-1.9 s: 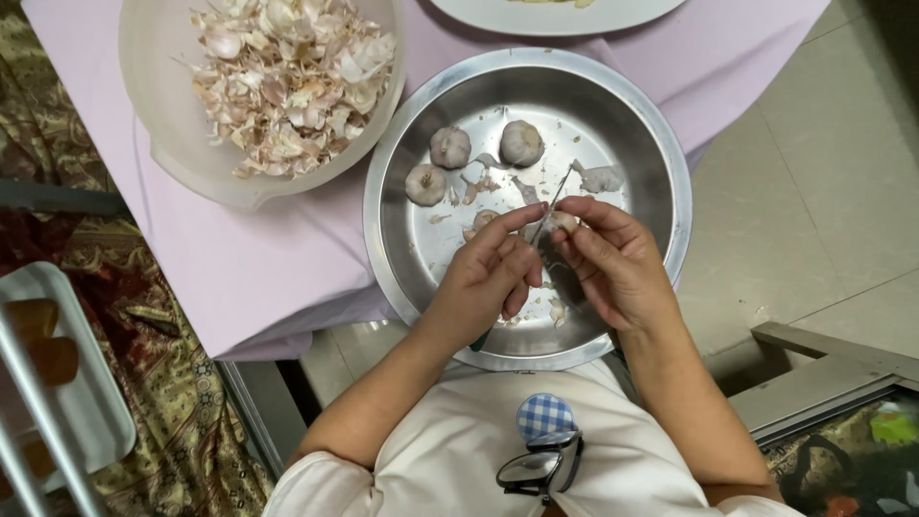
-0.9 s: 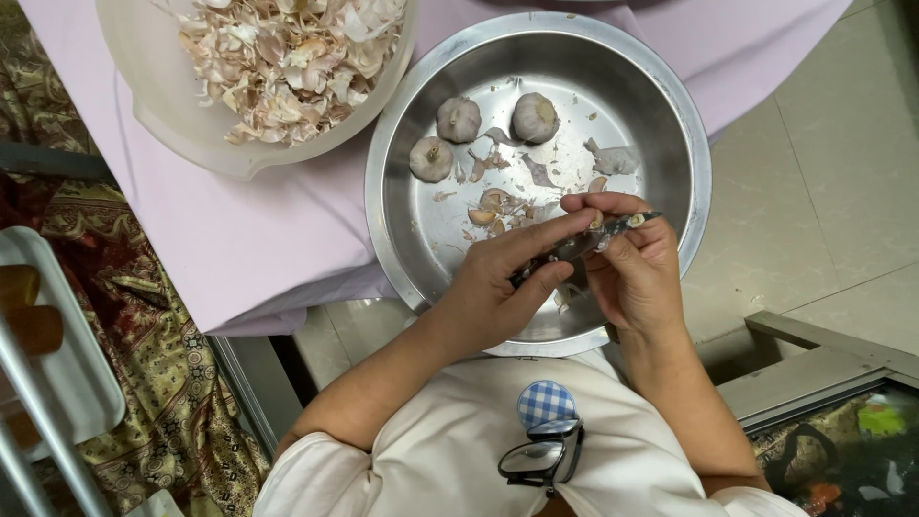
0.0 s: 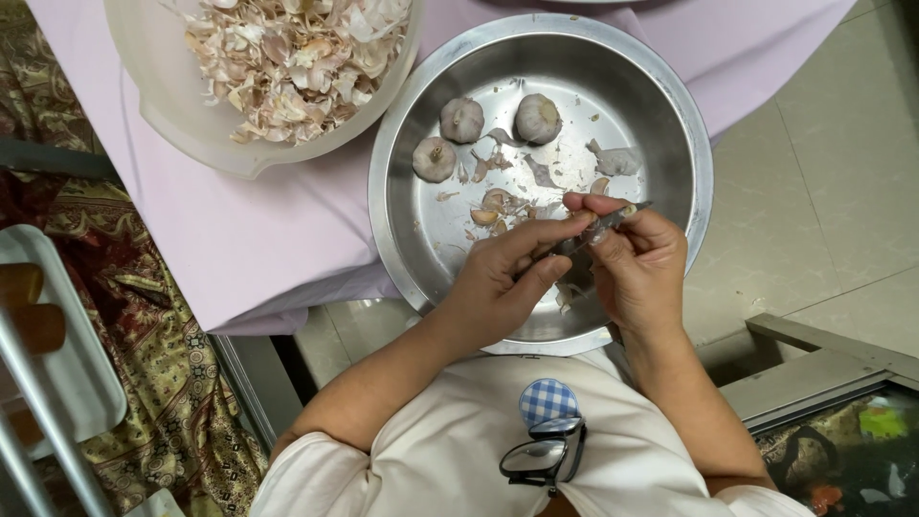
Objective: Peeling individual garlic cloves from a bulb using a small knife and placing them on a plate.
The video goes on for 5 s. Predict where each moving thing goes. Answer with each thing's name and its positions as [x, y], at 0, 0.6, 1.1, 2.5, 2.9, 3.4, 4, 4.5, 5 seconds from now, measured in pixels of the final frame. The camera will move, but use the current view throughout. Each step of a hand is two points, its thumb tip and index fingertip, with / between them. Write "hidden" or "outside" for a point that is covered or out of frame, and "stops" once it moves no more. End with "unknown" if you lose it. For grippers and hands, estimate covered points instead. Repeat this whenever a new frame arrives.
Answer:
small paring knife: [563, 248] [565, 251] [560, 246] [528, 220] [555, 246] [555, 242] [557, 232] stops
garlic clove: [590, 220] [594, 223] [589, 220] [597, 202] [595, 206] [595, 207] [588, 208] [580, 220] [582, 225]
left hand: [562, 259]/[581, 222] [564, 257]/[586, 220] [560, 253]/[579, 217] [532, 232]/[547, 186] [561, 256]/[582, 200] [562, 252]/[585, 204] [558, 241]/[584, 202] [547, 243]/[568, 209] [546, 243]/[566, 208]
right hand: [589, 227]/[592, 198] [591, 231]/[599, 202] [592, 229]/[600, 201] [605, 211]/[601, 186] [602, 215]/[598, 186] [596, 223]/[598, 192] [588, 224]/[589, 197] [593, 220]/[588, 194] [582, 236]/[588, 200]

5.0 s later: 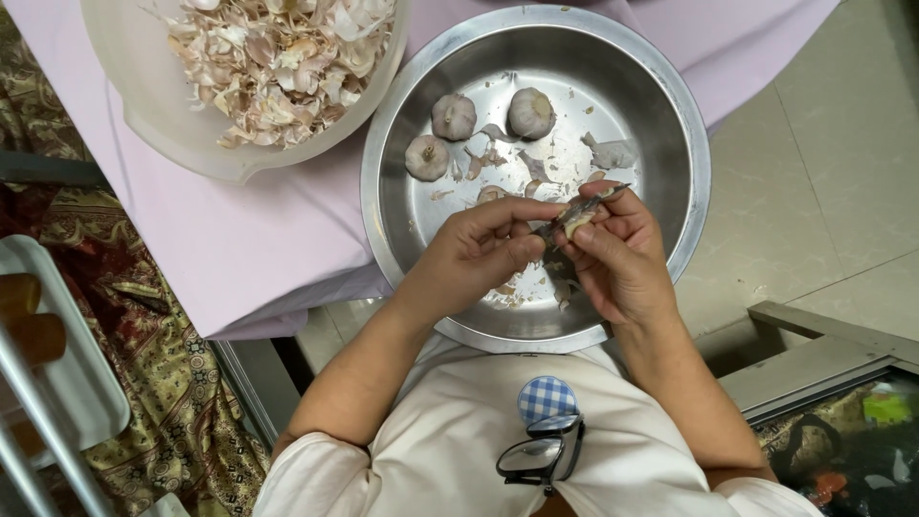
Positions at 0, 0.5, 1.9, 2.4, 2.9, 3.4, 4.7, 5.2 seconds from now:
small paring knife: [551, 230] [512, 196] [546, 243] [546, 250] [563, 264] [540, 225] [563, 231] [554, 231]
garlic clove: [579, 220] [572, 221] [589, 207] [594, 210] [592, 199] [593, 203] stops
left hand: [542, 241]/[562, 205] [516, 209]/[527, 166] [541, 248]/[568, 211] [542, 252]/[570, 215] [562, 275]/[595, 232] [536, 243]/[554, 200] [556, 240]/[585, 190] [553, 239]/[576, 190]
right hand: [579, 232]/[585, 194] [577, 237]/[580, 209] [594, 209]/[599, 195] [603, 208]/[597, 192] [610, 206]/[598, 192] [595, 218]/[604, 186] [574, 212]/[597, 201] [584, 208]/[598, 194]

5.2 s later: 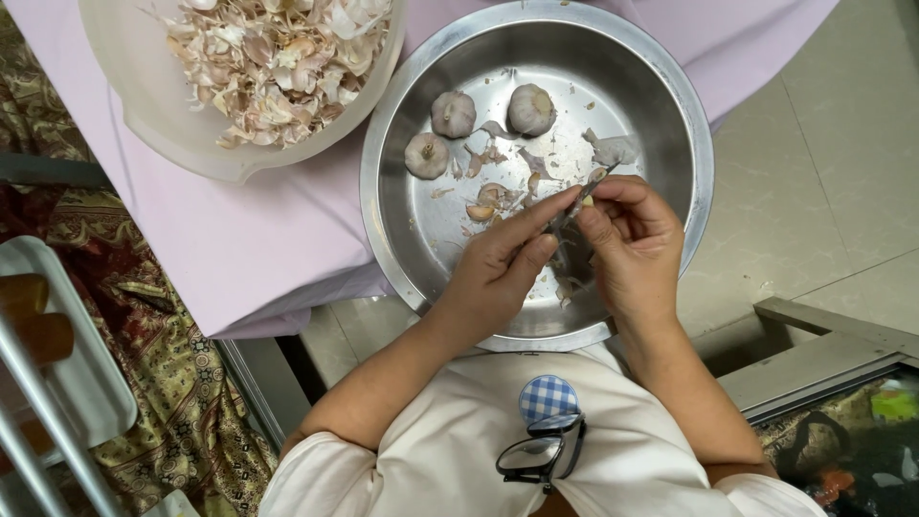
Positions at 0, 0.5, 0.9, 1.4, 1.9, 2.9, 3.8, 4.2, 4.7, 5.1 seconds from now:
small paring knife: [550, 228] [555, 234] [555, 229] [548, 230] [556, 242] [552, 227] [555, 237] [557, 228] [547, 244] [544, 282]
left hand: [549, 237]/[572, 187] [553, 249]/[567, 190] [557, 239]/[582, 187] [545, 241]/[565, 188] [553, 253]/[567, 181] [549, 235]/[577, 189] [550, 248]/[578, 195] [546, 239]/[575, 191] [546, 245]/[569, 199] [573, 286]/[609, 241]
right hand: [581, 205]/[596, 191] [591, 208]/[597, 188] [588, 207]/[600, 189] [605, 205]/[603, 184] [612, 203]/[604, 179] [606, 203]/[598, 185] [580, 213]/[599, 199] [578, 205]/[601, 195] [590, 206]/[599, 192] [605, 214]/[600, 194]

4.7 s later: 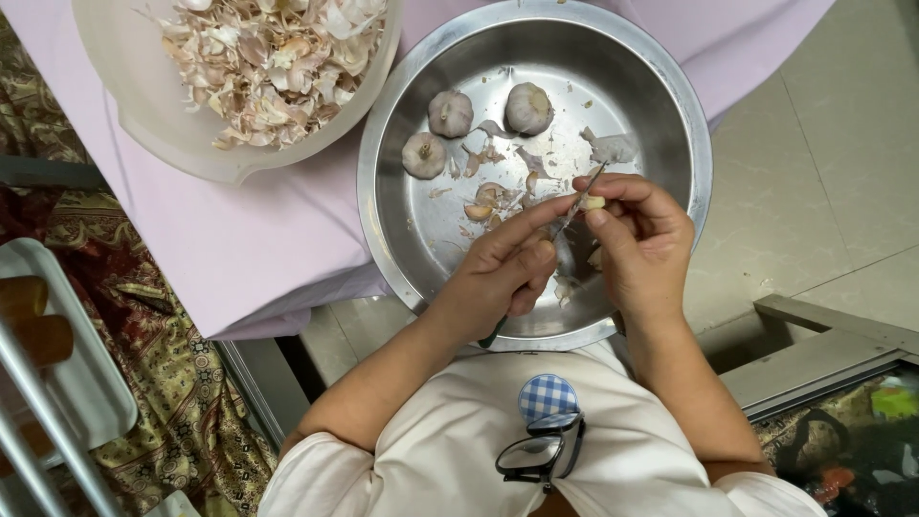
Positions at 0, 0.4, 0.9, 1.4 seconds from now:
small paring knife: [547, 244] [544, 283] [526, 264] [494, 228]
garlic clove: [592, 203] [591, 204] [612, 184] [630, 10]
left hand: [545, 246]/[569, 199] [573, 287]/[609, 242] [530, 275]/[569, 235] [493, 241]/[516, 194]
right hand: [589, 206]/[598, 191] [605, 213]/[600, 193] [634, 191]/[620, 165] [630, 14]/[639, 4]

